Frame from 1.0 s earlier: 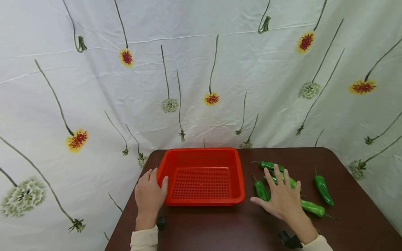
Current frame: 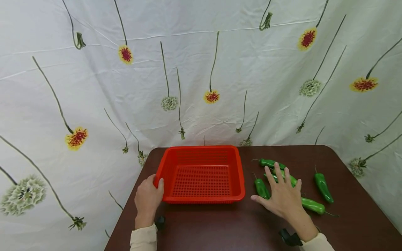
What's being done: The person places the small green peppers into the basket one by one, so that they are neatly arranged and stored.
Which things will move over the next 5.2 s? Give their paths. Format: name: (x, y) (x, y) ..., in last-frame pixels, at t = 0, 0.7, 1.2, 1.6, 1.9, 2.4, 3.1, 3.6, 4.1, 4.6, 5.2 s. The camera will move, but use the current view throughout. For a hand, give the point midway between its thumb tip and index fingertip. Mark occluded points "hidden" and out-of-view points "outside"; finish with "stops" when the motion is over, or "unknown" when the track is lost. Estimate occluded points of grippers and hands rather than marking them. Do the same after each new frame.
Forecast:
short dark green pepper: (262, 189) (262, 189) (262, 189) (262, 189) (262, 189) (262, 189) (260, 188) (261, 187) (262, 177) (263, 170) (258, 163)

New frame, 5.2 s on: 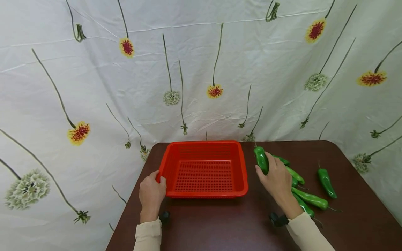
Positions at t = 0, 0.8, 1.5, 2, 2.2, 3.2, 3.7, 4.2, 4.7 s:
short dark green pepper: (262, 160) (247, 154) (223, 155) (211, 162) (211, 164) (203, 175) (185, 179) stops
right hand: (252, 160) (237, 153) (214, 155) (202, 162) (202, 164) (193, 174) (177, 180) (175, 178) (174, 177)

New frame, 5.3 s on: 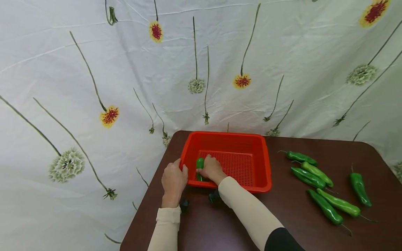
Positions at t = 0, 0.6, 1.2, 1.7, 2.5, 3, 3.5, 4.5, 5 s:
right hand: (194, 165) (201, 151) (230, 135) (254, 136) (294, 158) (302, 170) (316, 186) (330, 198) (329, 197)

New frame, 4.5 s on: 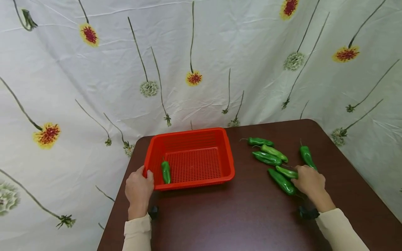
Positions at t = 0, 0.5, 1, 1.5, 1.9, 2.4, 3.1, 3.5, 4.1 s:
long dark green pepper: (282, 182) (282, 182) (282, 182) (282, 182) (282, 182) (282, 182) (281, 179) (280, 175) (276, 166)
right hand: (284, 175) (284, 174) (282, 170) (282, 171) (282, 166) (277, 181) (276, 182) (276, 180) (273, 171)

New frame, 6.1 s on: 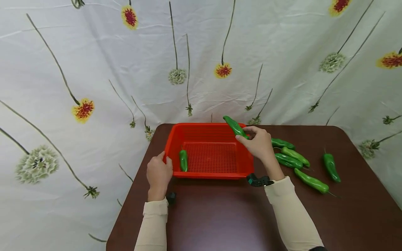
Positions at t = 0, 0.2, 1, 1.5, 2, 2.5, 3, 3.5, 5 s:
long dark green pepper: (236, 128) (226, 131) (206, 143) (206, 142) (205, 144) (201, 148) (197, 153) (197, 156) (193, 159)
right hand: (231, 133) (221, 135) (201, 147) (200, 146) (199, 149) (194, 155) (191, 159) stops

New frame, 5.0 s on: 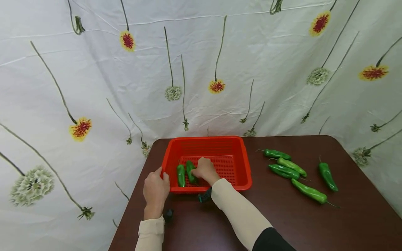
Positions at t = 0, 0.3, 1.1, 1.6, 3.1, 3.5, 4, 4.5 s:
right hand: (187, 171) (188, 156) (208, 132) (243, 130) (301, 167) (304, 177) (306, 189) (307, 193)

